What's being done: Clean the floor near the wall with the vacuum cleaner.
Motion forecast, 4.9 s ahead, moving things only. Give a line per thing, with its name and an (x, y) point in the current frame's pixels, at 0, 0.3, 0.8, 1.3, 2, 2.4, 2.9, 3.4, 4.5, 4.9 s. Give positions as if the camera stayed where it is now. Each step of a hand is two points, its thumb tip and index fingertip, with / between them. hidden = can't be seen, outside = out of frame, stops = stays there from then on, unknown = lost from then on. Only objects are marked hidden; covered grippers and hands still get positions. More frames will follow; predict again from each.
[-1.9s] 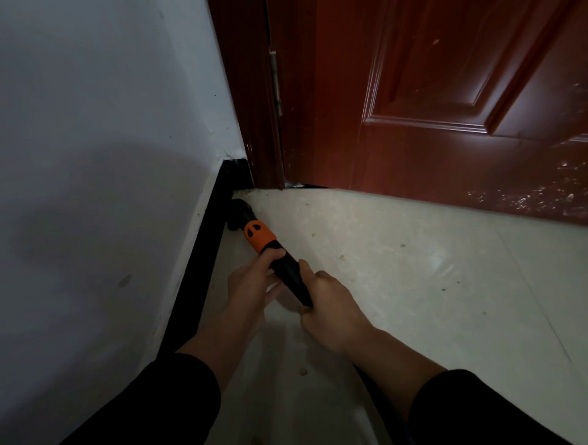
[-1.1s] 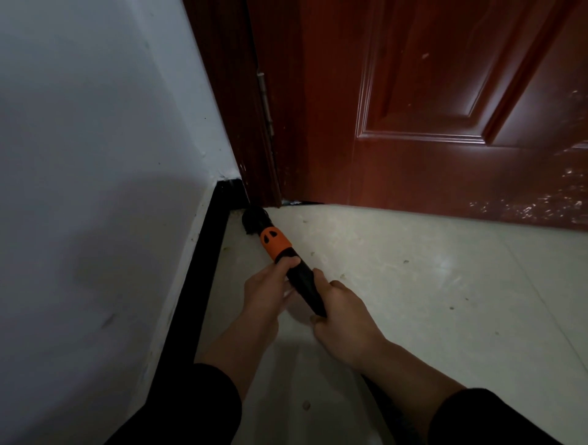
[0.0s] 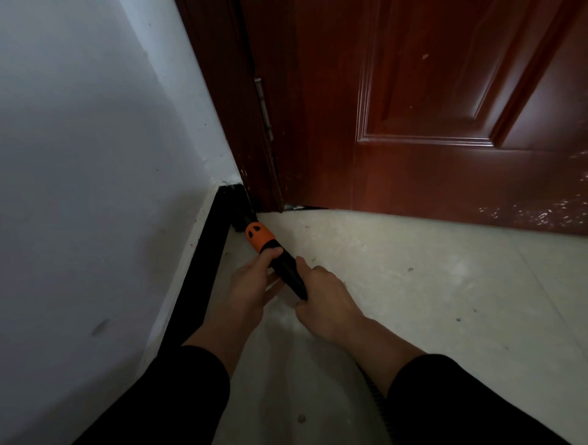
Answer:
black vacuum hose with orange collar and brush nozzle: (274, 253) (292, 256) (279, 266) (275, 296) (276, 306) (292, 275) (363, 281) (416, 309) (391, 348) (343, 335)
left hand: (280, 248)/(280, 250) (299, 253)/(298, 254) (288, 262)/(286, 265) (287, 291)/(288, 291) (291, 304)/(291, 304) (299, 272)/(299, 272) (367, 277)/(364, 277) (423, 308)/(420, 308) (406, 348)/(406, 352) (357, 334)/(359, 337)
right hand: (297, 295)/(293, 246) (316, 305)/(311, 252) (310, 315)/(299, 296) (321, 351)/(305, 331) (325, 369)/(305, 340) (318, 328)/(304, 305) (388, 343)/(376, 295) (461, 392)/(436, 339) outside/(409, 371) (391, 423)/(358, 361)

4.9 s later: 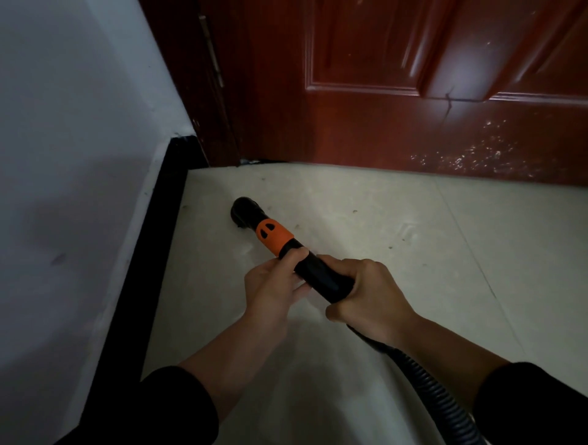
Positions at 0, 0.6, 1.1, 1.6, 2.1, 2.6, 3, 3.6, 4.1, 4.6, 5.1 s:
black vacuum hose with orange collar and brush nozzle: (294, 253) (255, 275) (222, 313) (321, 310) (433, 320) (504, 427) outside outside outside outside hidden
left hand: (306, 251)/(308, 255) (266, 272)/(268, 277) (231, 309)/(238, 315) (330, 307)/(329, 314) (446, 321)/(440, 328) (534, 437)/(524, 444) outside outside outside outside unknown
right hand: (332, 312)/(306, 271) (298, 330)/(272, 294) (271, 358)/(241, 300) (386, 361)/(346, 291) (528, 400)/(464, 310) outside/(542, 409) outside outside outside outside unknown

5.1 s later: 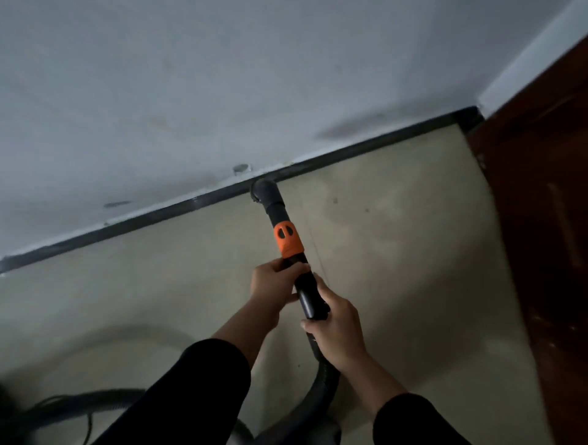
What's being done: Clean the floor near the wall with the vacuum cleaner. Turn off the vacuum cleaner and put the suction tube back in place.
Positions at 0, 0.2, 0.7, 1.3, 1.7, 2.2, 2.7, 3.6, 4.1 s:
black vacuum hose with orange collar and brush nozzle: (298, 266) (224, 280) outside hidden outside outside outside outside hidden
left hand: (306, 268)/(305, 264) (234, 282)/(231, 276) outside unknown
right hand: (302, 320)/(309, 268) (245, 345)/(228, 285) outside unknown

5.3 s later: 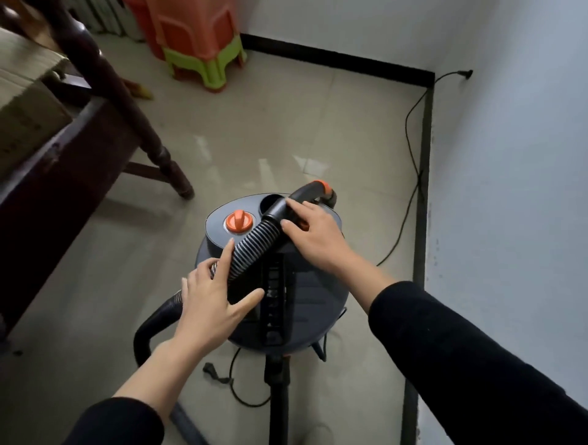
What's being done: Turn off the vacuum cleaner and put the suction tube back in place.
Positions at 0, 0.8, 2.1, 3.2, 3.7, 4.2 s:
black vacuum hose with orange collar and brush nozzle: (287, 206) (280, 178) (216, 10) (205, 5) outside outside
gray canister vacuum cleaner: (274, 275) (276, 245) (239, 73) (238, 63) (221, 175) (221, 175)
left hand: (258, 285)/(226, 235) (254, 255)/(236, 202) (236, 52)/(206, 20) (225, 29)/(196, 1) (355, 61)/(345, 51) (431, 86)/(425, 80)
right hand: (283, 217)/(287, 195) (269, 233)/(288, 194) (238, 33)/(231, 14) (251, 22)/(245, 14) (365, 53)/(364, 50) (451, 77)/(448, 64)

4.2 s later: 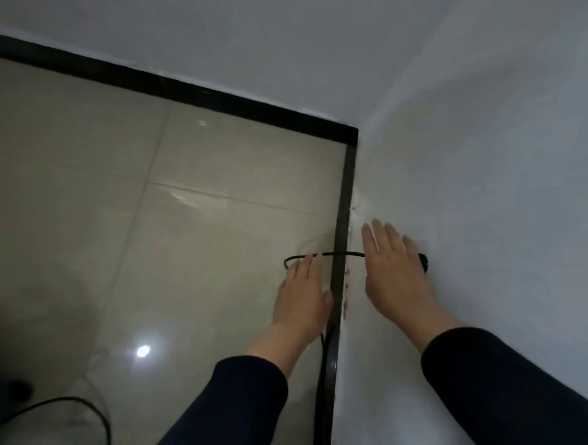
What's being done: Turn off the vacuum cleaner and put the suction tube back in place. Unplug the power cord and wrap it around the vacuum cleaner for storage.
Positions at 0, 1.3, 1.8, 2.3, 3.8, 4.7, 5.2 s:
black power cord: (308, 256) (220, 278) (205, 421) outside outside outside outside
left hand: (327, 283)/(317, 246) outside outside outside outside unknown
right hand: (373, 267)/(368, 221) (205, 444)/(227, 434) outside outside outside unknown

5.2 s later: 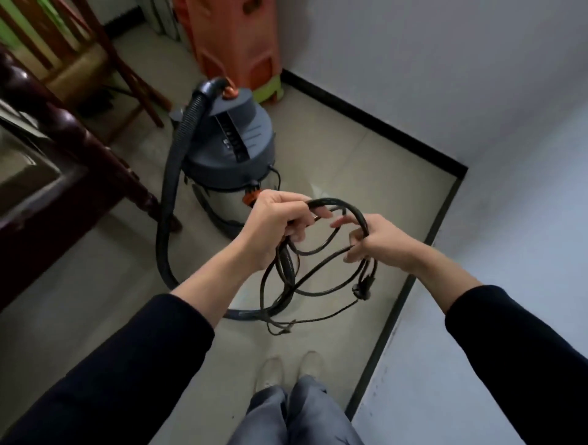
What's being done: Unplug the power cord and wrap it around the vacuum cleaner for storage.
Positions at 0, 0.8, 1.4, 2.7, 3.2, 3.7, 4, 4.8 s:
black power cord: (317, 257) (403, 164) (479, 64) (454, 137) (460, 149) (428, 131) (448, 102) (363, 88)
left hand: (308, 223)/(329, 218) (350, 128)/(347, 146) (380, 108)/(382, 121) (418, 76)/(405, 115) (392, 137)/(365, 160) (456, 79)/(431, 108) (379, 123)/(370, 128) (381, 51)/(375, 57)
right hand: (346, 257)/(334, 234) (437, 160)/(455, 155) outside (496, 140)/(515, 123) outside (426, 152)/(415, 101) (542, 25)/(561, 37) (383, 69)/outside

